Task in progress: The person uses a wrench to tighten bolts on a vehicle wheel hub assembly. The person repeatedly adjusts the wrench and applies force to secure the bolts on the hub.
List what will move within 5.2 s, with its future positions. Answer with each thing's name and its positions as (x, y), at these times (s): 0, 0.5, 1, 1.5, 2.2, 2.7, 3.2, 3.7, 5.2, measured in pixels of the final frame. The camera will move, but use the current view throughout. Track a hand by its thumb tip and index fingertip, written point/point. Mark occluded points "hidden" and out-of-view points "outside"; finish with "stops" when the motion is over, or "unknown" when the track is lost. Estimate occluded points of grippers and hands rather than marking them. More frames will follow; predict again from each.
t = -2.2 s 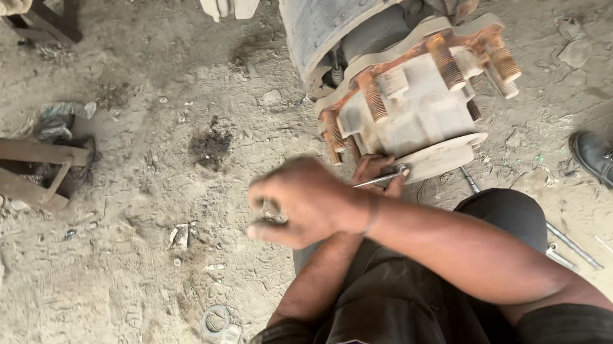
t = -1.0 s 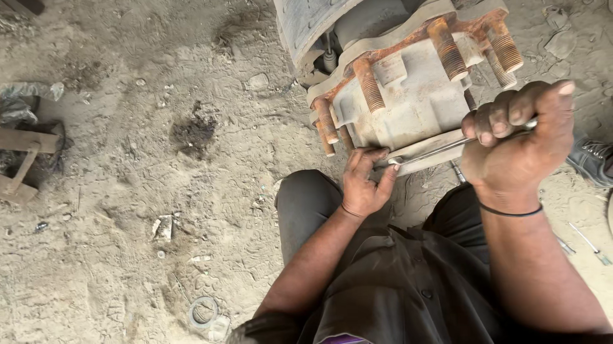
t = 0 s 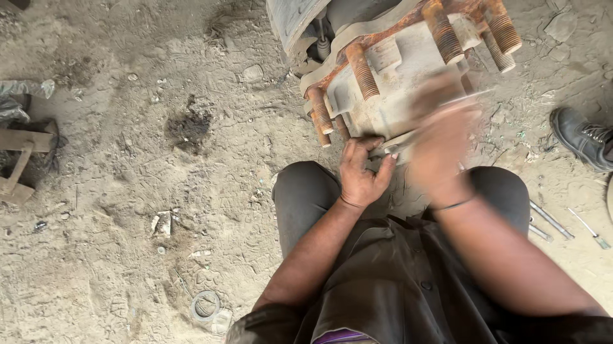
silver ring wrench: (431, 126) (342, 197) (419, 148) (346, 179) (509, 136) (495, 145) (443, 152) (451, 148) hidden
left hand: (392, 154)/(379, 139) (388, 177)/(371, 151) (377, 170)/(367, 151) (381, 178)/(370, 160) (374, 168)/(375, 169) (344, 183)/(349, 187) (322, 185)/(328, 184) (339, 183)/(343, 190) (358, 193)/(360, 200)
right hand: (387, 142)/(399, 116) (319, 217)/(322, 208) (433, 140)/(419, 139) (329, 191)/(318, 186) (490, 132)/(480, 136) (493, 134)/(484, 138) (438, 144)/(433, 147) (444, 145)/(439, 147) (455, 146)/(448, 145)

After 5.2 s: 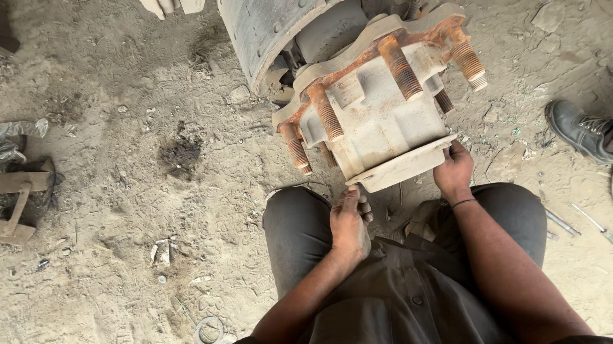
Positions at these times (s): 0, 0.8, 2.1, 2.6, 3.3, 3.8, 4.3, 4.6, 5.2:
left hand: (356, 189)/(358, 195) (363, 189)/(365, 195) (385, 186)/(388, 187) (385, 181)/(387, 185) (361, 201)/(368, 206) (358, 208)/(360, 212) (342, 210)/(343, 214) stops

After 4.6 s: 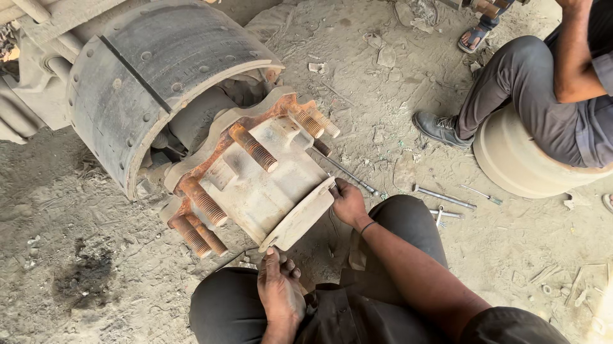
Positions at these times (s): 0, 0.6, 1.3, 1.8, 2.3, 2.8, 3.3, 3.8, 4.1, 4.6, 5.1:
left hand: (271, 251)/(275, 254) (273, 249)/(278, 254) (280, 246)/(284, 250) (280, 249)/(288, 248) (281, 249)/(288, 249) (284, 248)/(287, 250) (281, 249)/(288, 250) (283, 252)/(293, 249) (288, 258)/(295, 247) (302, 240)/(309, 234) (305, 253)/(301, 246)
right hand: (330, 187)/(328, 180) (329, 185)/(329, 182) (332, 186)/(334, 184) (335, 184)/(337, 184) (337, 184)/(338, 183) (336, 185)/(338, 183) (335, 184)/(338, 183) (337, 185)/(340, 185) (339, 183)/(342, 183) (348, 174)/(348, 175) (371, 179)/(355, 199)

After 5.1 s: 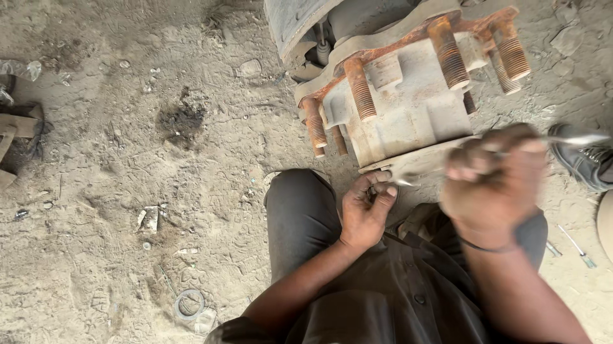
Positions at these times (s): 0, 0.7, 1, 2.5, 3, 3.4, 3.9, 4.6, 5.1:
silver ring wrench: (493, 155) (330, 194) (365, 185) (507, 135) (471, 161) (460, 157) (445, 150) (452, 153) (458, 156)
left hand: (391, 189)/(390, 182) (381, 177)/(384, 180) (382, 180)/(383, 183) (363, 172)/(373, 177) (363, 174)/(368, 180) (352, 174)/(358, 175) (352, 170)/(356, 173) (353, 172)/(361, 172) (357, 170)/(364, 172)
right hand: (538, 148)/(496, 162) (295, 214)/(299, 205) (348, 184)/(348, 183) (485, 142)/(478, 144) (443, 150)/(455, 153) (434, 151)/(445, 154) (424, 147)/(435, 151) (427, 147)/(439, 153) (438, 146)/(445, 151)

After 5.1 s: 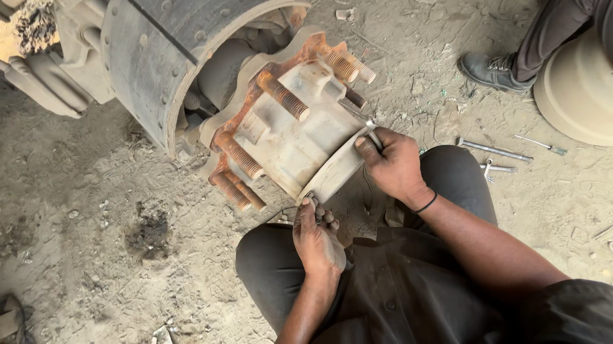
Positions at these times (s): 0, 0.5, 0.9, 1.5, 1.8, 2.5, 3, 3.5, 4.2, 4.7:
silver ring wrench: (377, 143) (389, 140) (386, 140) (388, 141) (387, 141) (401, 144) (402, 143) (402, 143) (401, 142) (404, 138)
left hand: (305, 200)/(314, 198) (311, 198)/(314, 199) (308, 199)/(313, 202) (310, 197)/(314, 200) (309, 199)/(315, 198) (315, 199)/(323, 199) (319, 196)/(324, 201) stops
right hand: (357, 145)/(367, 145) (359, 145)/(371, 145) (360, 144)/(373, 145) (359, 145)/(371, 144) (360, 146)/(373, 146) (368, 142)/(382, 148) (372, 140)/(387, 148) (373, 138)/(388, 149) (372, 142)/(389, 147) (372, 144)/(386, 150)

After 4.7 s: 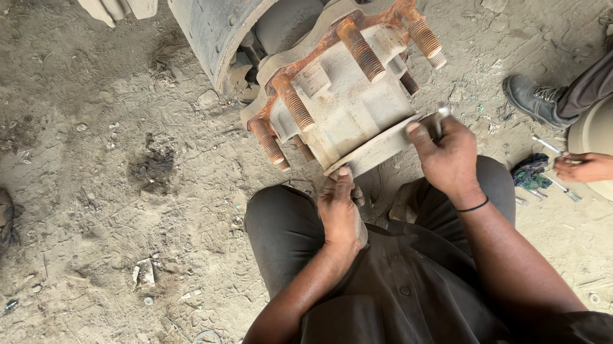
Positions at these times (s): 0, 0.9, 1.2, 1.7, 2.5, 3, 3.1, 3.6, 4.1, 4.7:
silver ring wrench: (443, 132) (444, 144) (443, 147) (443, 146) (447, 153) (428, 159) (425, 159) (417, 165) (411, 162) (408, 161)
left hand: (344, 169)/(348, 176) (345, 170)/(349, 179) (345, 171)/(346, 176) (342, 171)/(348, 177) (343, 172)/(346, 180) (341, 174)/(343, 178) (340, 174)/(342, 180) (336, 176)/(338, 177) (330, 173)/(335, 175) (330, 172)/(334, 173)
right hand: (408, 130)/(420, 140) (409, 130)/(424, 139) (409, 131)/(422, 140) (416, 133)/(421, 140) (444, 122)/(439, 124) (416, 126)/(415, 131) (416, 127)/(416, 131) (410, 129)/(409, 138) (402, 130)/(403, 136) (401, 127)/(400, 133)

